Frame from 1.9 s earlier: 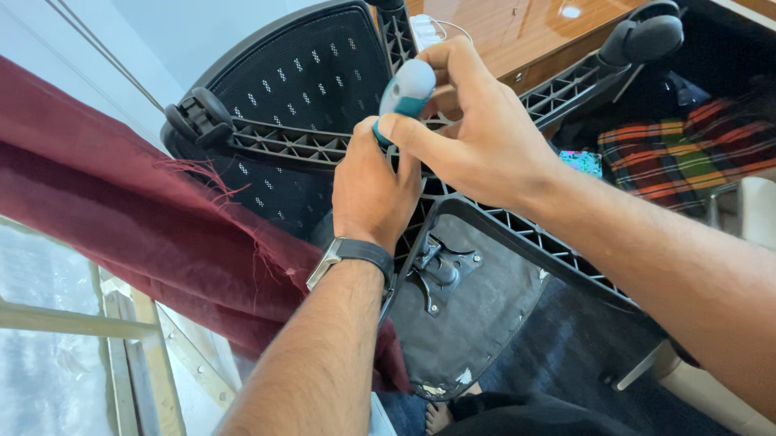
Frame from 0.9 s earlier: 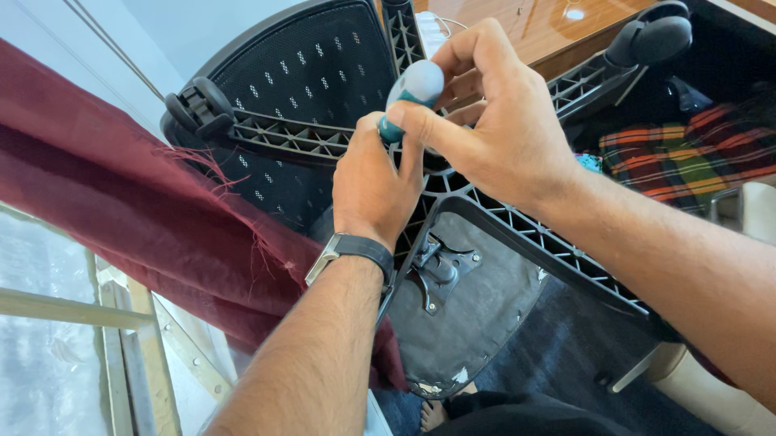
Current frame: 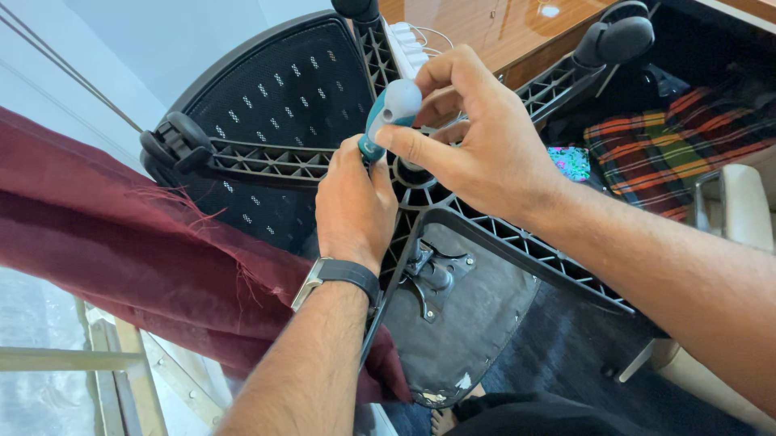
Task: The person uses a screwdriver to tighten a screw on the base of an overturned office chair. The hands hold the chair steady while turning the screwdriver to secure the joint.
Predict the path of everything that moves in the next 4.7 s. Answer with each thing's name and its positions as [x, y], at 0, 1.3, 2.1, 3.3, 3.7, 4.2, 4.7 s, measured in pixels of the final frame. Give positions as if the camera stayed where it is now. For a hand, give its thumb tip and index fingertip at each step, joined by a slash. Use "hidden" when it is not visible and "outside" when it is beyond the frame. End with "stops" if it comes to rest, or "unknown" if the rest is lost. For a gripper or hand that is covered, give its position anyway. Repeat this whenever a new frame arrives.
teal and grey screwdriver: [383, 125] [395, 127] [396, 124] [402, 129] [398, 135] [394, 129] [400, 132]
left hand: [380, 159]/[367, 141] [399, 155]/[378, 157] [396, 156]/[376, 147] [408, 149]/[376, 136] [403, 154]/[382, 150] stops
right hand: [388, 135]/[417, 87] [415, 139]/[404, 92] [414, 145]/[413, 85] [409, 146]/[420, 101] [402, 158]/[402, 106] [406, 170]/[406, 108] [411, 150]/[400, 99]

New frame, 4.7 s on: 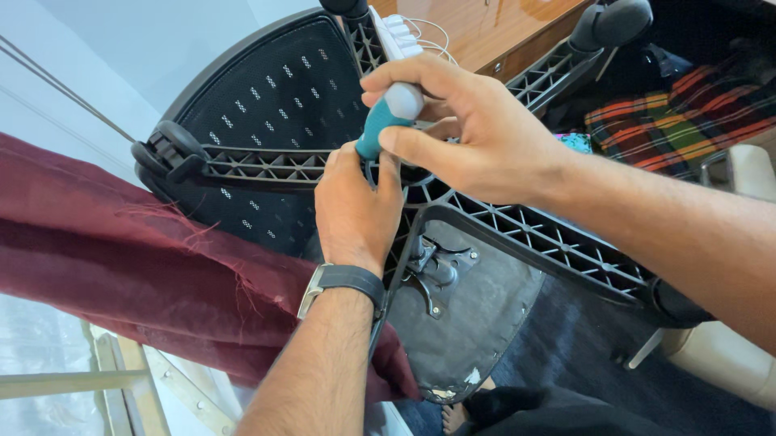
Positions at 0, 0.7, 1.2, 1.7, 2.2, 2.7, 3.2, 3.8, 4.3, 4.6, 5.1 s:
teal and grey screwdriver: [384, 126] [393, 125] [386, 120] [380, 125] [393, 122] [389, 112] [376, 121] [403, 118] [393, 116] [380, 123] [375, 123]
right hand: [397, 146]/[383, 90] [402, 150]/[387, 83] [422, 136]/[398, 77] [399, 138]/[398, 78] [404, 127]/[400, 69] [420, 116]/[399, 54] [396, 130]/[390, 67] [421, 103]/[411, 70] [423, 134]/[409, 65] [384, 140]/[402, 70] [401, 135]/[378, 77]

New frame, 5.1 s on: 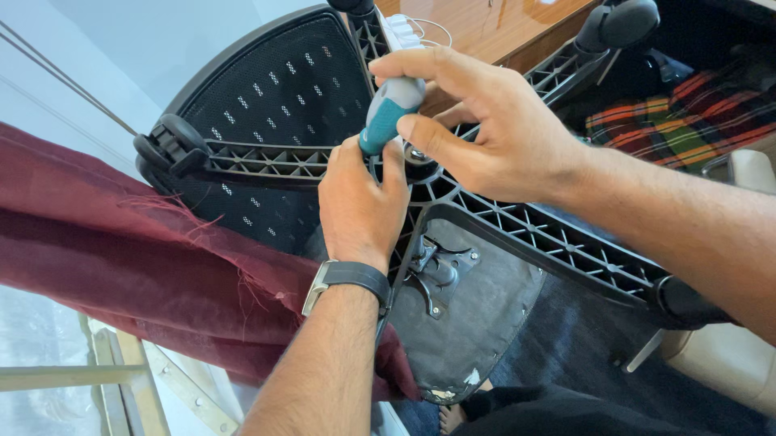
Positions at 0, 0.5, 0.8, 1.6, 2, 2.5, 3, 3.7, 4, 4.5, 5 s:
teal and grey screwdriver: [386, 120] [393, 122] [389, 123] [396, 121] [400, 125] [399, 123] stops
right hand: [411, 133]/[390, 73] [397, 121]/[413, 71] [399, 122]/[410, 69] [436, 133]/[409, 68] [432, 145]/[412, 91] [423, 123]/[433, 80] [425, 119]/[427, 58] [416, 109]/[420, 61] [413, 107]/[431, 65] [437, 119]/[423, 73] [424, 115]/[440, 70]

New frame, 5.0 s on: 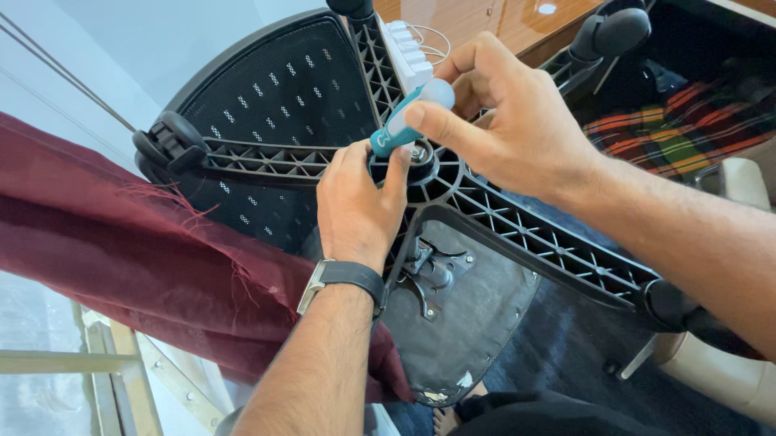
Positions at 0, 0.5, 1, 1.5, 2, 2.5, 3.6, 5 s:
teal and grey screwdriver: [403, 124] [396, 126] [405, 101] [342, 116] [349, 113] [343, 113] stops
left hand: [404, 150]/[378, 148] [399, 150]/[377, 149] [402, 146]/[360, 143] [342, 151]/[332, 141] [346, 146]/[342, 137] [349, 145]/[340, 137] [361, 140]/[341, 139] [365, 138]/[349, 146]
right hand: [428, 120]/[445, 78] [416, 144]/[401, 93] [398, 119]/[399, 72] [326, 146]/[316, 86] [331, 143]/[327, 76] [348, 128]/[337, 72] [356, 127]/[338, 67] [338, 130]/[336, 69]

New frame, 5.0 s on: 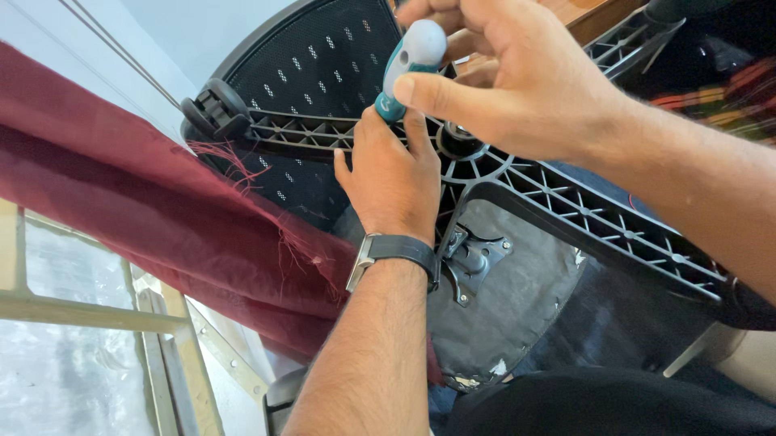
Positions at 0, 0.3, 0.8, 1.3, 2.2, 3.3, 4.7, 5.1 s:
teal and grey screwdriver: [404, 78] [404, 75] [411, 67] [412, 71] [399, 85] [398, 87] [426, 93] [437, 114]
left hand: [414, 111]/[394, 121] [414, 108]/[389, 107] [421, 103]/[391, 107] [417, 110]/[391, 112] [422, 111]/[391, 115] [424, 107]/[394, 116] [455, 124]/[400, 113] [455, 128]/[403, 108]
right hand: [402, 91]/[403, 25] [411, 92]/[399, 25] [405, 76]/[421, 18] [417, 93]/[411, 20] [418, 99]/[403, 41] [404, 89]/[401, 62] [431, 108]/[428, 53] [459, 131]/[439, 32]

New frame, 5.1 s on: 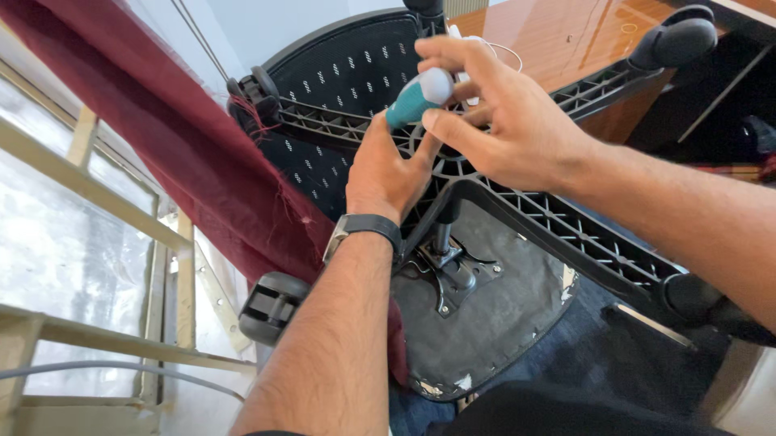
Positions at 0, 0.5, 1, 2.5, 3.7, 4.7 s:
teal and grey screwdriver: [412, 103] [412, 132] [424, 118] [411, 110] [430, 102] hidden
left hand: [440, 131]/[402, 109] [414, 147]/[409, 125] [406, 137]/[401, 120] [411, 146]/[399, 151] [417, 135]/[407, 132] [429, 156]/[397, 130]
right hand: [429, 121]/[420, 37] [421, 164]/[406, 97] [428, 125]/[430, 62] [422, 114]/[419, 60] [432, 94]/[465, 68] unknown

